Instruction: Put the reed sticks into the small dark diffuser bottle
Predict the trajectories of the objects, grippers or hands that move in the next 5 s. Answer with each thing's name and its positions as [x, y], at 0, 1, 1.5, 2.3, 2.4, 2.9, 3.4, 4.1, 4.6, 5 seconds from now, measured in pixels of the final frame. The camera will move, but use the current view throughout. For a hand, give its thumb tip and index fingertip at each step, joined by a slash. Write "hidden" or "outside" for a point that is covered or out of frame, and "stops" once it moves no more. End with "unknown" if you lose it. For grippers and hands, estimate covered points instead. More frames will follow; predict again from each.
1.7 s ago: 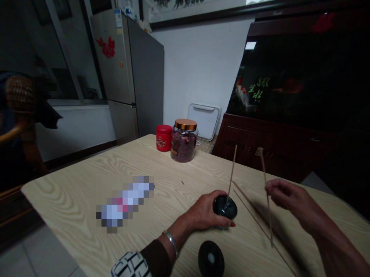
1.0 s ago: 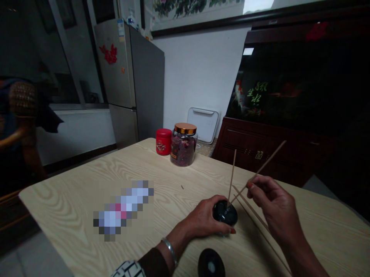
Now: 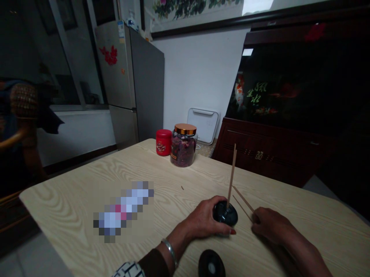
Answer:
thin reed stick: [257, 221] [241, 179] [241, 181] [241, 181] [241, 181] [241, 181] [241, 181] hidden hidden hidden
thin reed stick: hidden hidden hidden [260, 220] [262, 215] [279, 172] [243, 176] stops
thin reed stick: hidden hidden hidden hidden hidden hidden hidden [264, 218] [271, 196] [278, 169]
right hand: [258, 225]/[257, 224] [240, 189]/[240, 191] [260, 209]/[262, 213] [266, 221]/[266, 222] [264, 215]/[268, 219] [264, 181]/[267, 184] [235, 196]/[236, 200] [266, 218]/[267, 220] [273, 198]/[275, 203] [270, 178]/[271, 178]

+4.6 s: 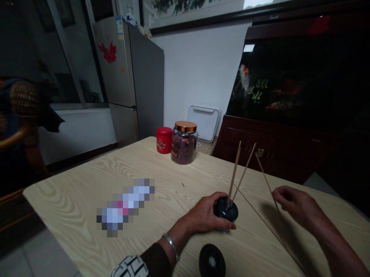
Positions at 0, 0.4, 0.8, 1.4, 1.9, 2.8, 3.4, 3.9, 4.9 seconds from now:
small dark diffuser bottle: [225, 211] [225, 211] [225, 211] [225, 211] [225, 211] [225, 211] [225, 211] [226, 209] [231, 188]
thin reed stick: [271, 192] [278, 164] [257, 167] [243, 171] [243, 171] [243, 171] hidden hidden hidden
thin reed stick: [269, 228] [269, 228] [269, 228] [269, 228] [263, 221] [265, 166] [223, 174] [226, 171] hidden
bunch of reed sticks: hidden hidden hidden hidden hidden hidden [235, 171] [235, 170] [241, 155]
left hand: [236, 233]/[230, 198] [236, 233]/[229, 198] [236, 232]/[229, 198] [236, 233]/[229, 198] [236, 233]/[229, 198] [236, 233]/[230, 199] [235, 232]/[229, 198] [232, 239]/[227, 192] [222, 209]/[221, 192]
right hand: [273, 193]/[275, 199] [270, 173]/[271, 174] [246, 181]/[248, 182] [265, 212]/[267, 217] [265, 220]/[267, 220] [254, 179]/[253, 179] [235, 204]/[236, 204] [229, 224]/[220, 201] [233, 193]/[240, 183]

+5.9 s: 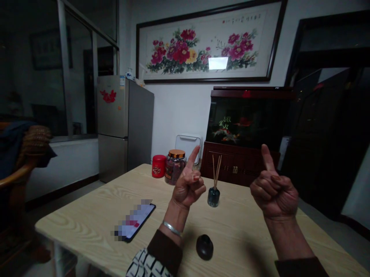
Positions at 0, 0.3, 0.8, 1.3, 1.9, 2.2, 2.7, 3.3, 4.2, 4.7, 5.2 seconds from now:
small dark diffuser bottle: [213, 197] [213, 197] [213, 197] [211, 195] [212, 216] [212, 216] [212, 213] stops
round black lid: [204, 247] [204, 247] [204, 247] [204, 247] [204, 247] [204, 247] [204, 247] [204, 247] [214, 199] stops
bunch of reed sticks: [216, 171] [216, 171] [216, 171] [216, 170] [226, 177] [235, 204] [235, 218] [243, 229] stops
left hand: [199, 181]/[197, 151] [200, 198]/[197, 169] [198, 186]/[200, 178] [205, 208]/[205, 198] [217, 230]/[214, 208] [217, 228]/[214, 209] [218, 228]/[215, 208] [217, 221]/[213, 202] stops
right hand: [269, 176]/[262, 149] [261, 196]/[250, 168] [239, 193]/[231, 183] [207, 189]/[210, 187] [219, 180]/[217, 187] [235, 206]/[240, 209] [232, 217]/[232, 217] [214, 251]/[208, 230] [213, 201]/[213, 192] [208, 195]/[210, 185] [213, 190]/[214, 182]

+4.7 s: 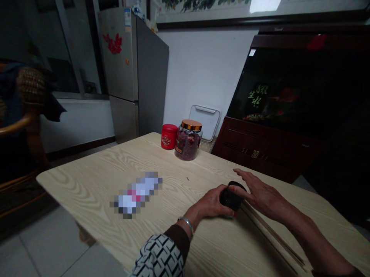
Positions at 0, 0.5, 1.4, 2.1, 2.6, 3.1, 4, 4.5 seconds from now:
round black lid: [236, 190] [236, 190] [236, 191] [249, 198] [249, 198] [249, 198] [238, 191] [237, 191]
left hand: [237, 218]/[234, 193] [238, 218]/[234, 192] [237, 217]/[234, 192] [244, 148]/[231, 184] [231, 158]/[222, 194] [230, 182]/[221, 184] [240, 214]/[235, 195] [239, 215]/[234, 196]
right hand: [232, 185]/[234, 171] [243, 181]/[241, 168] [232, 194]/[229, 185] outside/[354, 221] outside/[362, 237] [270, 187]/[268, 201] [233, 198]/[234, 179] [236, 195]/[233, 185]

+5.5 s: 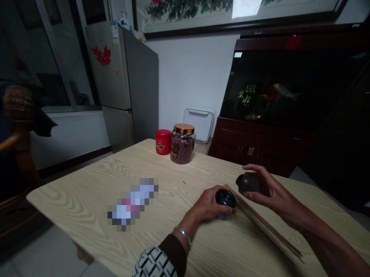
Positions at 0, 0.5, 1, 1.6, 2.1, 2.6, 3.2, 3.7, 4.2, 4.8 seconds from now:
round black lid: [249, 184] [221, 241] stops
thin reed stick: hidden hidden [256, 225] [256, 181] [250, 166] [232, 170] stops
thin reed stick: hidden hidden hidden hidden hidden hidden hidden [260, 213] [261, 205] [278, 163]
right hand: [246, 192]/[244, 173] [222, 257]/[220, 223] [258, 215]/[254, 221] [255, 184]/[253, 187] [243, 177]/[243, 177] [251, 192]/[252, 197] [259, 212]/[259, 213] [259, 212]/[259, 213] [257, 203]/[263, 209] [258, 172]/[260, 174]

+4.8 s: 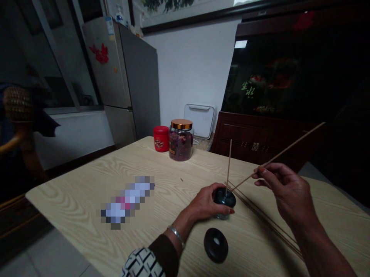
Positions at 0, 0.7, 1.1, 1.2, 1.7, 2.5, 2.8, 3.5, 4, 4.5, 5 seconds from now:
thin reed stick: [276, 157] [237, 165] stops
thin reed stick: hidden hidden [259, 209] [259, 210] [272, 161] [243, 165] stops
thin reed stick: hidden hidden hidden hidden hidden hidden hidden [256, 209] [289, 159] [249, 164] [246, 165]
right hand: [258, 168]/[260, 170] [257, 195]/[258, 199] [264, 209]/[263, 211] [263, 208]/[263, 211] [269, 172]/[269, 169] [235, 182]/[235, 183] [252, 200]/[254, 203] [254, 207]/[255, 208] [275, 166]/[277, 164] [236, 180]/[237, 180] [252, 200]/[253, 203]

